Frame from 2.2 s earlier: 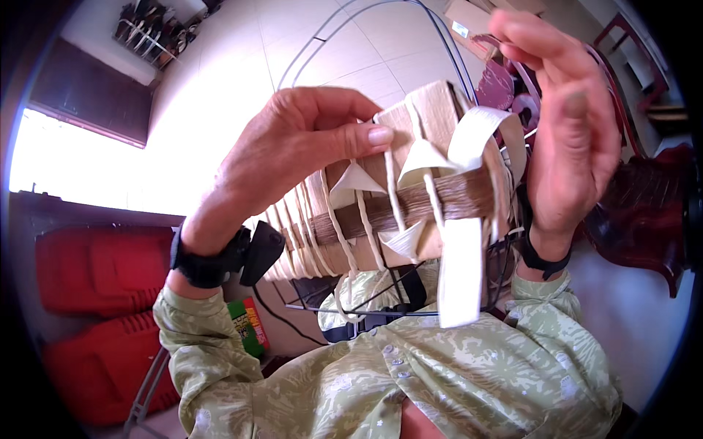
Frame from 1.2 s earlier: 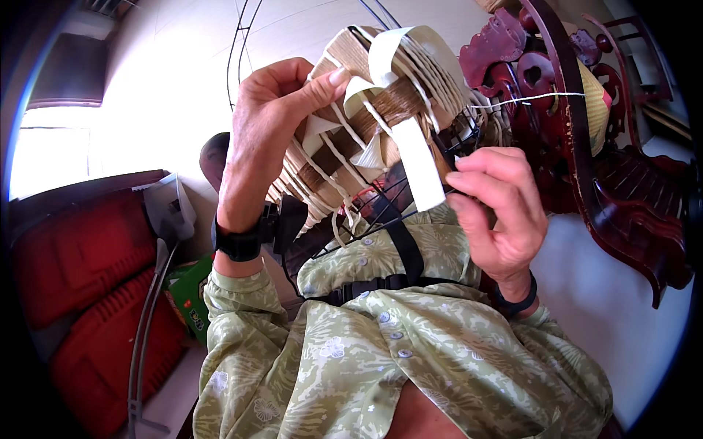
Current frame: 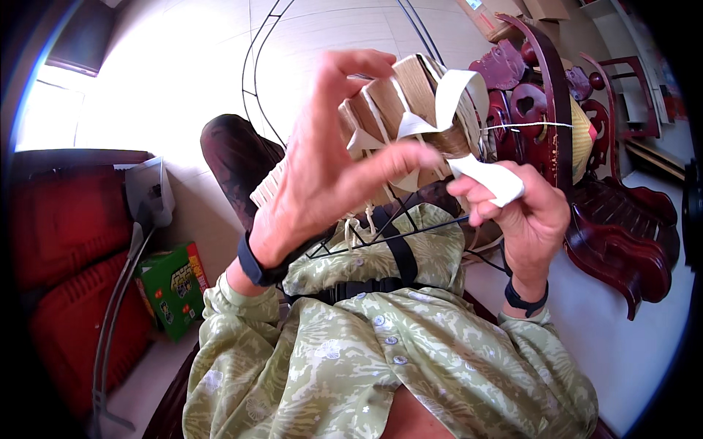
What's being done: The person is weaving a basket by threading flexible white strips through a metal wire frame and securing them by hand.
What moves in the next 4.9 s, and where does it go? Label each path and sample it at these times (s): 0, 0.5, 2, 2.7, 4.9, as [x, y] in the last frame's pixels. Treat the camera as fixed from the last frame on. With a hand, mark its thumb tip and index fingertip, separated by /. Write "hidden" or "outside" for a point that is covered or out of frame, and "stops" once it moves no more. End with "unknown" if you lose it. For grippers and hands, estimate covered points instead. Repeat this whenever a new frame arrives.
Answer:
partly woven wire-frame basket: [379, 154] [391, 156] [403, 159] [385, 151] [384, 150]
long flat white weaving strip: [489, 181] [478, 188] [442, 217] [449, 247] [567, 199]
left hand: [434, 165]/[397, 79] [437, 155]/[435, 132] [427, 137]/[420, 124] [412, 131]/[403, 118] [392, 124]/[381, 111]
right hand: [475, 201]/[471, 185] [462, 212]/[473, 184] [465, 218]/[487, 222] [468, 221]/[494, 226] [650, 243]/[656, 233]

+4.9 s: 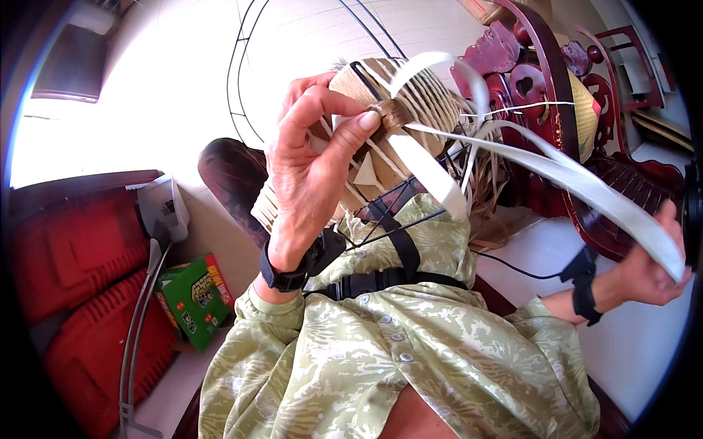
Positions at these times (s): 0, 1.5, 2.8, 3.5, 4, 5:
partly woven wire-frame basket: [368, 148] [380, 141] [400, 142] [363, 181] [308, 211] [331, 228]
long flat white weaving strip: [571, 181] [545, 155] [422, 202] [420, 259] [382, 298] [390, 323]
left hand: [374, 122]/[361, 111] [368, 130]/[355, 123] [360, 169]/[344, 164] [264, 252]/[242, 259] [203, 289]/[192, 291] [190, 316]/[190, 306]
right hand: [660, 223]/[666, 211] [622, 181]/[611, 173] [453, 233]/[468, 161] [532, 184]/[538, 191] [418, 148]/[405, 144] [437, 146]/[407, 150]

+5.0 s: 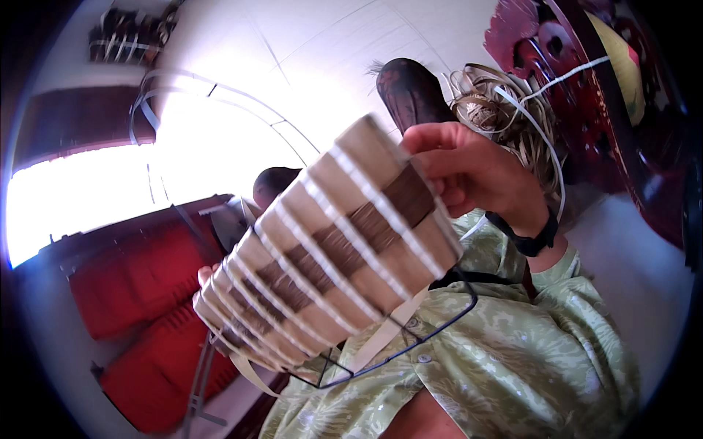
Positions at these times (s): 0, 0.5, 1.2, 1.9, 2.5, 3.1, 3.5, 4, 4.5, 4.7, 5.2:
partly woven wire-frame basket: [330, 252] [388, 226] [418, 208] [429, 205] [459, 199] [424, 214] [421, 216] [384, 218] [370, 230] [376, 225] [374, 221]
long flat white weaving strip: [384, 335] [400, 332] [487, 238] [515, 236] [550, 223] [508, 241] [506, 242] [451, 253] [453, 246] [463, 247] [481, 245]
left hand: [230, 323]/[234, 316] [285, 302]/[287, 276] [299, 225]/[304, 199] [341, 229]/[326, 226] [308, 200]/[322, 183] [332, 188]/[342, 173] [334, 186]/[337, 174] [389, 238]/[370, 178] [376, 233]/[376, 177] [358, 177]/[375, 167] [354, 164]/[372, 173]
right hand: [428, 156]/[405, 163] [495, 180]/[489, 136] [526, 138]/[517, 124] [527, 141]/[519, 130] [537, 155]/[528, 144] [544, 153]/[541, 166] [532, 157]/[527, 157] [588, 163]/[570, 176] [440, 268]/[478, 269] [455, 264]/[483, 266] [482, 270]/[505, 272]

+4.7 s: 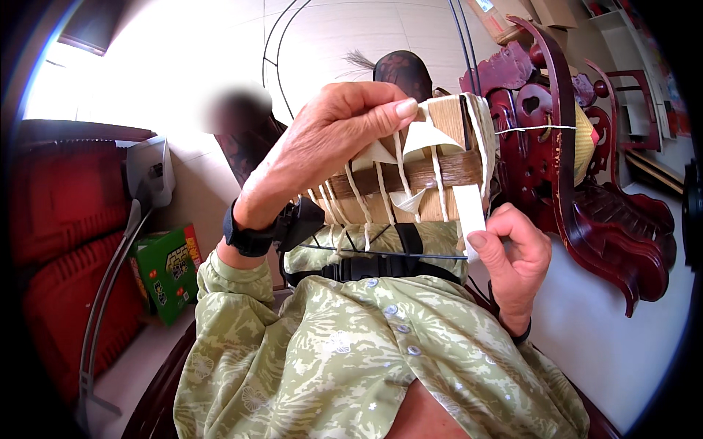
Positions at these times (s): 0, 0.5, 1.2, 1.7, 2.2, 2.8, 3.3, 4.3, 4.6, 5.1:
partly woven wire-frame basket: [395, 173] [398, 174] [398, 173] [403, 173] [402, 173] [428, 162] [414, 126] [392, 95] [395, 92] [378, 84]
long flat white weaving strip: [470, 217] [478, 221] [475, 221] [469, 219] [468, 220] [465, 224] [440, 199] [386, 185] [416, 186] [499, 253]
left hand: [413, 114]/[409, 119] [411, 102]/[408, 122] [415, 107]/[409, 116] [449, 134]/[429, 122] [449, 104]/[434, 113] [487, 124]/[474, 111] [439, 93]/[439, 82] [336, 25]/[340, 28] [323, 7]/[329, 3] [431, 177]/[443, 140]
right hand: [462, 232]/[484, 238] [478, 243]/[496, 248] [473, 246]/[491, 249] [470, 235]/[486, 237] [471, 236]/[484, 237] [474, 265]/[476, 255] [475, 232]/[478, 223] [450, 223]/[449, 215] [471, 220]/[468, 222] [554, 351]/[522, 347]

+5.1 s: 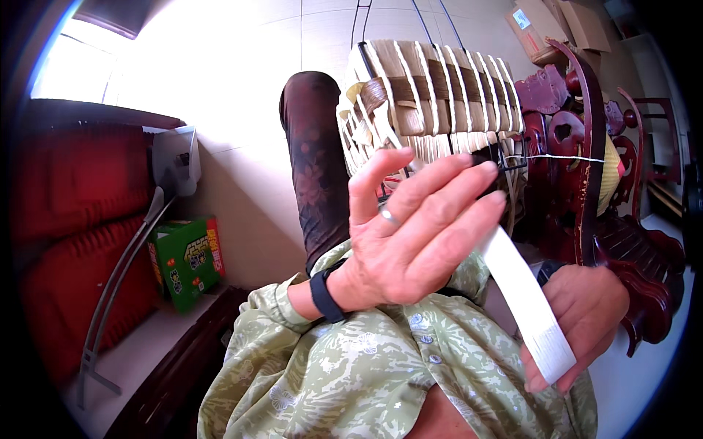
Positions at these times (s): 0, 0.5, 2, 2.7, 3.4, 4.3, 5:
long flat white weaving strip: [522, 296] [518, 234] [433, 87] [453, 148] [489, 150] [418, 58] [405, 71]
left hand: [472, 219]/[491, 190] [454, 211]/[461, 181] [399, 136]/[423, 138] [429, 219]/[387, 160] [447, 207]/[433, 146] [412, 140]/[412, 136] [390, 151]/[380, 123]
right hand: [553, 393]/[526, 385] [504, 273]/[513, 261] [435, 88]/[434, 73] [459, 145]/[492, 125] [438, 168]/[449, 145] [417, 84]/[430, 79] [395, 35]/[398, 34]

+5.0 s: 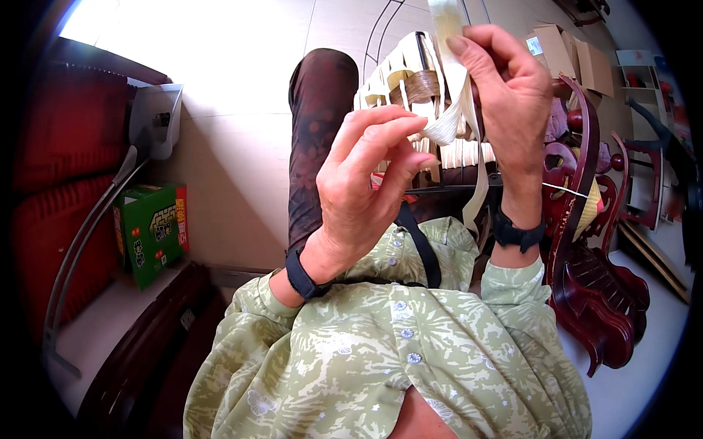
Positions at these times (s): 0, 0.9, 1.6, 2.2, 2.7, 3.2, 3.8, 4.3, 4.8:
partly woven wire-frame basket: [434, 112] [446, 120] stops
long flat white weaving strip: [453, 77] [479, 127] [451, 148] [447, 154] [451, 150] [444, 149] [451, 139] [448, 140] [431, 158]
left hand: [418, 154]/[419, 124] [444, 77]/[432, 67] [445, 84]/[434, 75] [447, 92]/[448, 73] [452, 93]/[450, 82] [454, 101]/[450, 81] [454, 53]/[446, 56] [430, 70]/[425, 62] [439, 64]/[423, 54]
right hand: [456, 39]/[455, 38] [489, 126]/[482, 135] [466, 160]/[464, 159] [462, 170]/[465, 156] [468, 161]/[475, 144] [459, 154]/[464, 140] [470, 126]/[492, 99] [463, 116]/[482, 83] [465, 95]/[475, 63]

